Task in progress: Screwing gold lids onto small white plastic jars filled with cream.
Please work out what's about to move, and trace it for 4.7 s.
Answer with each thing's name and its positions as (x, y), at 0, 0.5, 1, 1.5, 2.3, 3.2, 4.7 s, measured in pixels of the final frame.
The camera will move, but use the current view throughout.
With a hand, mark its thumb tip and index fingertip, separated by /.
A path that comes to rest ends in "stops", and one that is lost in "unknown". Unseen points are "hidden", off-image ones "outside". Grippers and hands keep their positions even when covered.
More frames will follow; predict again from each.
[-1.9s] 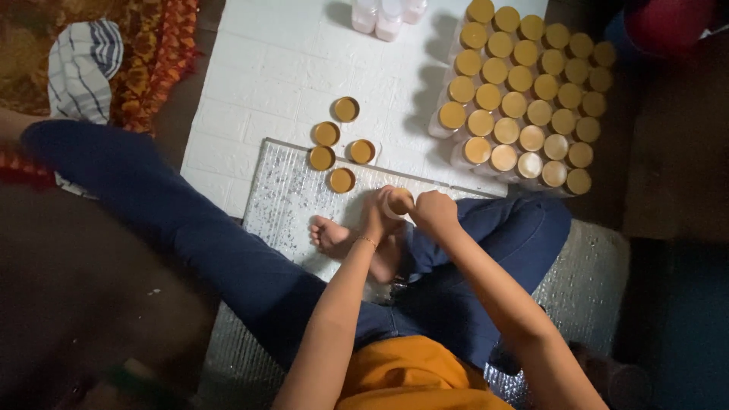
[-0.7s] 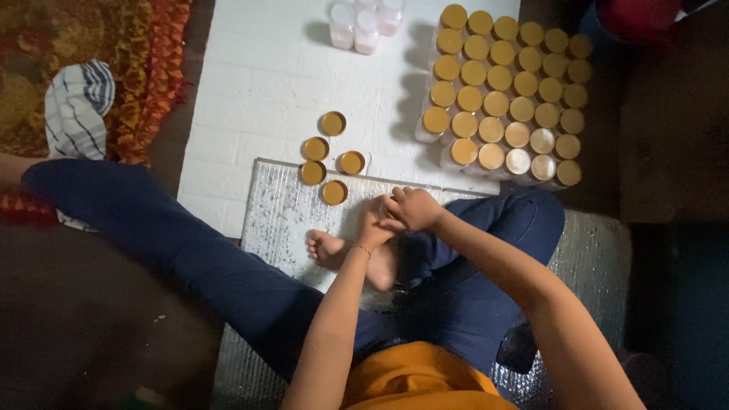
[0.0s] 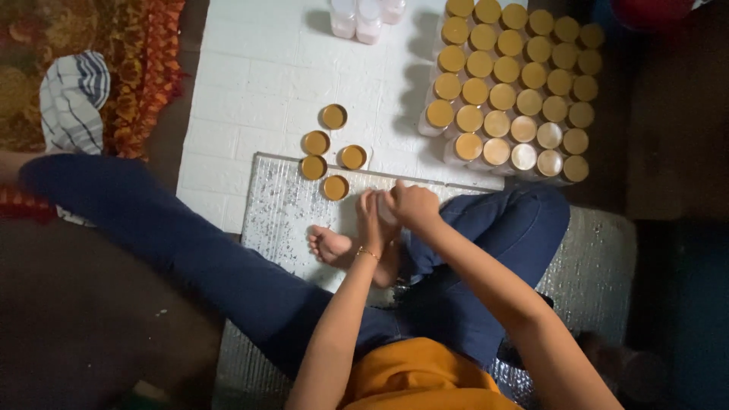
left hand: (403, 222)/(381, 192) (395, 212)/(390, 204) (394, 208)/(388, 207) (400, 219)/(393, 205) (393, 216)/(387, 200) (400, 222)/(391, 200) (388, 203)/(383, 199)
right hand: (386, 194)/(401, 195) (377, 210)/(386, 190) (374, 200)/(392, 198) (379, 218)/(399, 196) (383, 217)/(389, 198) (382, 221)/(390, 189) (379, 202)/(395, 195)

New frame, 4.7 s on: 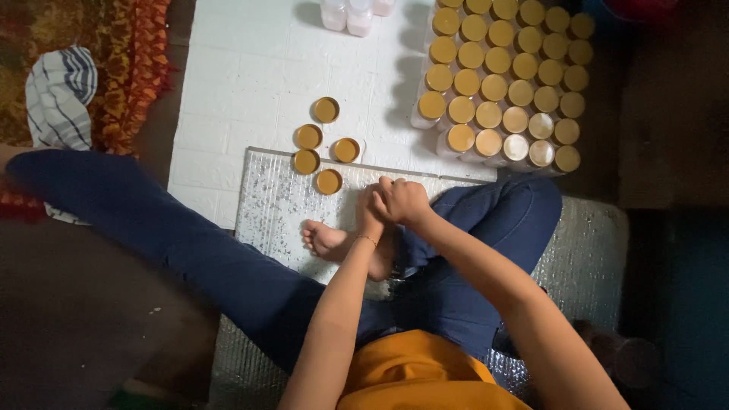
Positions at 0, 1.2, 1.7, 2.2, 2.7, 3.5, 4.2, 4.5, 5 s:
left hand: (385, 196)/(379, 192) (395, 212)/(390, 199) (395, 222)/(379, 189) (390, 199)/(382, 198) (387, 196)/(385, 191) (388, 196)/(384, 198) (389, 207)/(385, 199) (398, 208)/(379, 187) (395, 215)/(378, 183)
right hand: (375, 195)/(391, 187) (378, 187)/(394, 188) (391, 186)/(392, 179) (370, 204)/(383, 183) (373, 181)/(391, 187) (373, 187)/(391, 190) (372, 207)/(385, 187) (370, 193)/(386, 186) (385, 182)/(402, 194)

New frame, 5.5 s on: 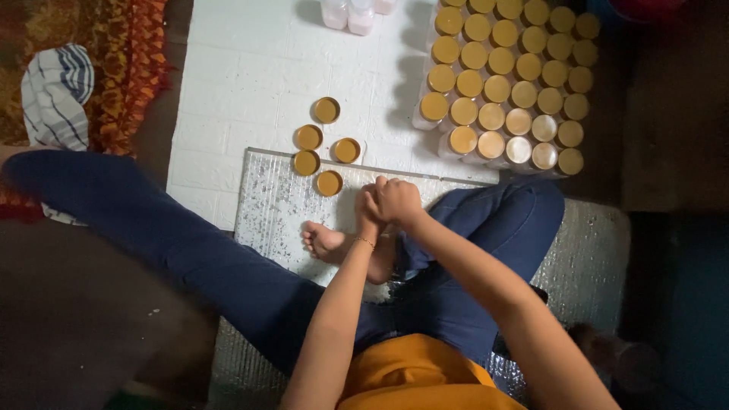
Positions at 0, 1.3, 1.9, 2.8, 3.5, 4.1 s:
left hand: (392, 202)/(380, 190) (387, 208)/(387, 208) (390, 197)/(385, 198) (396, 203)/(387, 192) (398, 211)/(385, 190) (402, 217)/(387, 188)
right hand: (368, 196)/(388, 188) (389, 189)/(394, 191) (372, 197)/(386, 185) (377, 195)/(394, 185) (379, 205)/(386, 178) (378, 184)/(396, 187)

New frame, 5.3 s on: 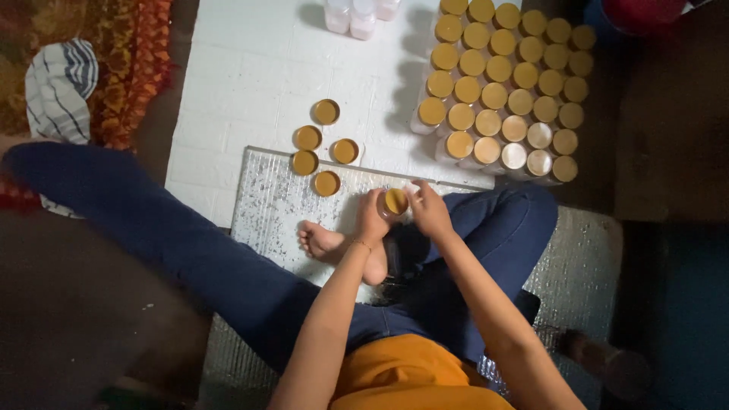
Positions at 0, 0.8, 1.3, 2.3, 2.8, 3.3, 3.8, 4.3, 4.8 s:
small white plastic jar: (391, 208) (387, 206) (385, 205) (391, 209) hidden hidden hidden (383, 197) (387, 189)
gold jar lid: (394, 202) (392, 201) (391, 201) (396, 204) hidden hidden hidden (388, 192) (392, 183)
left hand: (398, 214)/(385, 195) (395, 213)/(383, 191) (387, 200)/(383, 195) (403, 223)/(394, 194) (396, 224)/(391, 208) (376, 201)/(373, 208) (395, 231)/(386, 215) (392, 206)/(383, 185) (383, 200)/(381, 183)
right hand: (406, 192)/(412, 185) (386, 189)/(396, 193) (378, 215)/(384, 185) (394, 198)/(404, 184) (381, 200)/(396, 200) (374, 216)/(388, 200) (382, 201)/(395, 203) (379, 206)/(387, 177) (384, 178)/(395, 185)

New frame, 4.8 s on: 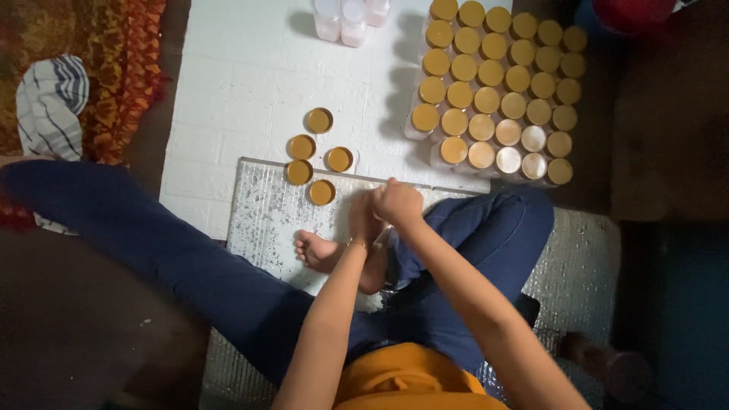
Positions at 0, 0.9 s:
small white plastic jar: (385, 200) (392, 187)
gold jar lid: (389, 194) (396, 179)
left hand: (381, 211)/(379, 194) (396, 178)/(381, 169)
right hand: (382, 189)/(393, 195) (505, 242)/(482, 219)

